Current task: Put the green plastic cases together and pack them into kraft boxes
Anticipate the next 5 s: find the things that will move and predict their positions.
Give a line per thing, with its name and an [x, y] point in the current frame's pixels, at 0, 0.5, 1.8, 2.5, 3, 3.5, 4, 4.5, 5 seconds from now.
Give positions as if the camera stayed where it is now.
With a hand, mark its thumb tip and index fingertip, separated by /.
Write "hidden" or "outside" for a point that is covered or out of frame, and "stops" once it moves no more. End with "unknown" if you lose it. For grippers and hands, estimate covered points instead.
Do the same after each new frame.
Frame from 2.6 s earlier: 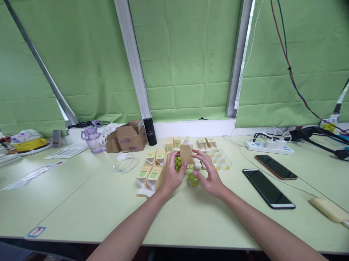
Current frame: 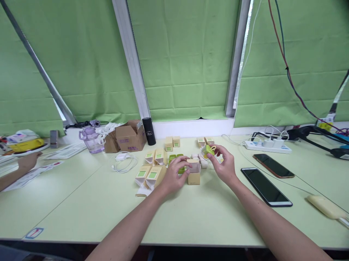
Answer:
green and clear plastic case: [208, 152] [205, 154] [197, 161] [194, 169] [193, 171] stops
left hand: [189, 169]/[192, 169] [188, 166]/[188, 158] [184, 172]/[189, 156] [183, 173]/[188, 156] [183, 174]/[188, 156] [182, 173]/[188, 157] [182, 173]/[189, 157] [183, 172]/[189, 157] [184, 169]/[189, 158]
right hand: [208, 153]/[209, 147] [205, 156]/[205, 149] [198, 163]/[195, 157] [195, 172]/[195, 166] [196, 167]/[196, 170] [195, 169]/[195, 171] [195, 170]/[194, 173] [199, 164]/[196, 165] [204, 162]/[201, 156]

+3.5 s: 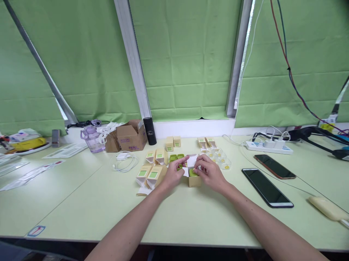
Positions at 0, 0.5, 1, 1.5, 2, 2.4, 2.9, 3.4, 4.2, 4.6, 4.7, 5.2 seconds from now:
left hand: [183, 173]/[189, 156] [183, 173]/[189, 157] [184, 171]/[190, 157] [184, 169]/[190, 158] [188, 168]/[190, 157] [193, 168]/[189, 157] [194, 170]/[188, 159] [194, 169]/[186, 159] [193, 170]/[191, 167] [193, 170]/[192, 168] [193, 170]/[192, 168] [190, 170]/[191, 165]
right hand: [196, 169]/[195, 171] [195, 170]/[195, 173] [199, 163]/[197, 165] [205, 162]/[202, 156] [203, 165]/[202, 156] [203, 166]/[202, 156] [199, 166]/[200, 157] [196, 167]/[198, 158] [196, 169]/[196, 159] [200, 163]/[199, 162] [199, 165]/[198, 164] [197, 169]/[198, 169]

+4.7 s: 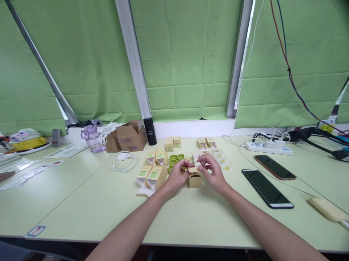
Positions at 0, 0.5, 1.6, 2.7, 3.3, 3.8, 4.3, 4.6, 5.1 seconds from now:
small kraft box with green label: [195, 178] [195, 178] [195, 178] [194, 176] [193, 176] [194, 177] [196, 176] [197, 177] [185, 144]
left hand: [194, 171]/[192, 168] [190, 170]/[191, 166] [193, 172]/[194, 165] [192, 171]/[192, 162] [187, 166]/[187, 162] [186, 167]/[188, 164] [197, 177]/[198, 166] [195, 179]/[198, 172] [181, 146]/[186, 137]
right hand: [199, 165]/[198, 164] [198, 170]/[198, 170] [198, 170]/[197, 166] [202, 172]/[198, 161] [203, 175]/[196, 160] [205, 173]/[197, 169] [210, 166]/[202, 162] stops

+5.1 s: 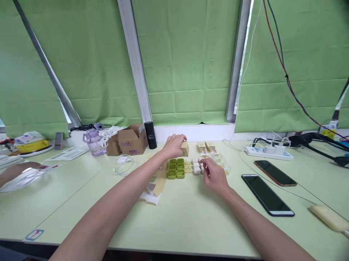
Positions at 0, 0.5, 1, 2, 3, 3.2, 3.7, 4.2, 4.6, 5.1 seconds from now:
small kraft box with green label: [184, 149] hidden hidden hidden [177, 151] stops
green plastic case lid: [181, 174] [181, 174] [181, 174] [181, 174] [181, 174] [182, 175] [189, 173] [190, 170] [191, 169] [191, 168]
left hand: [181, 151]/[186, 142] [177, 153]/[181, 146] [179, 157]/[182, 150] [184, 156]/[182, 151] [180, 178]/[180, 176] [178, 177]/[180, 178] [186, 177]/[188, 180] [178, 171]/[188, 162] [186, 173]/[190, 166] [188, 169]/[188, 166]
right hand: [207, 170]/[200, 164] [205, 172]/[198, 168] [203, 173]/[196, 169] [201, 175]/[195, 172] [198, 181]/[192, 180] [195, 179]/[190, 177] [192, 179]/[190, 170] [194, 175]/[193, 165] stops

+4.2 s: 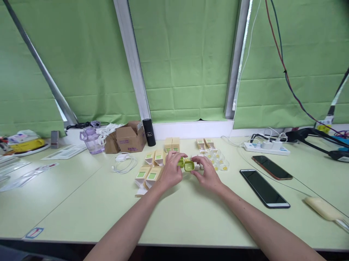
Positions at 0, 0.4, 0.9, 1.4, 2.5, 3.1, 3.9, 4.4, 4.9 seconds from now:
green plastic case lid: [189, 166] [190, 165] [190, 164] [190, 163] [188, 165] [182, 159] [183, 160] [186, 163] [187, 164]
left hand: [178, 167]/[187, 158] [185, 169]/[189, 162] [187, 164]/[187, 161] [185, 163]/[187, 169] [184, 168]/[190, 160] [185, 165]/[182, 153] [185, 166]/[182, 155] [187, 168]/[184, 157] [188, 169]/[186, 158]
right hand: [193, 170]/[192, 161] [194, 168]/[194, 158] [194, 171]/[193, 159] [193, 169]/[192, 159] [193, 167]/[191, 161] [191, 175]/[189, 174] [197, 165]/[195, 167] [196, 160]/[194, 161] [196, 160]/[197, 160]

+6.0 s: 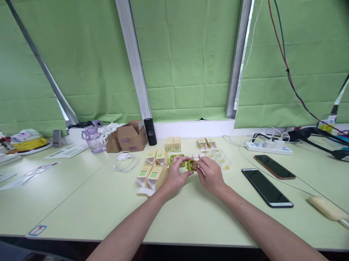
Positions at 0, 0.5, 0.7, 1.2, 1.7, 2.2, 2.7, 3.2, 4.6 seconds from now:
left hand: [191, 172]/[191, 161] [192, 173]/[192, 162] [193, 173]/[192, 162] [192, 174]/[193, 162] [190, 170]/[190, 158] [189, 165]/[189, 157] [190, 164]/[189, 165] [189, 164]/[189, 166] [188, 163]/[186, 166]
right hand: [197, 165]/[193, 167] [197, 165]/[194, 168] [197, 165]/[194, 168] [196, 166]/[193, 169] [198, 169]/[192, 160] [198, 169]/[193, 156] [197, 169]/[193, 159] stops

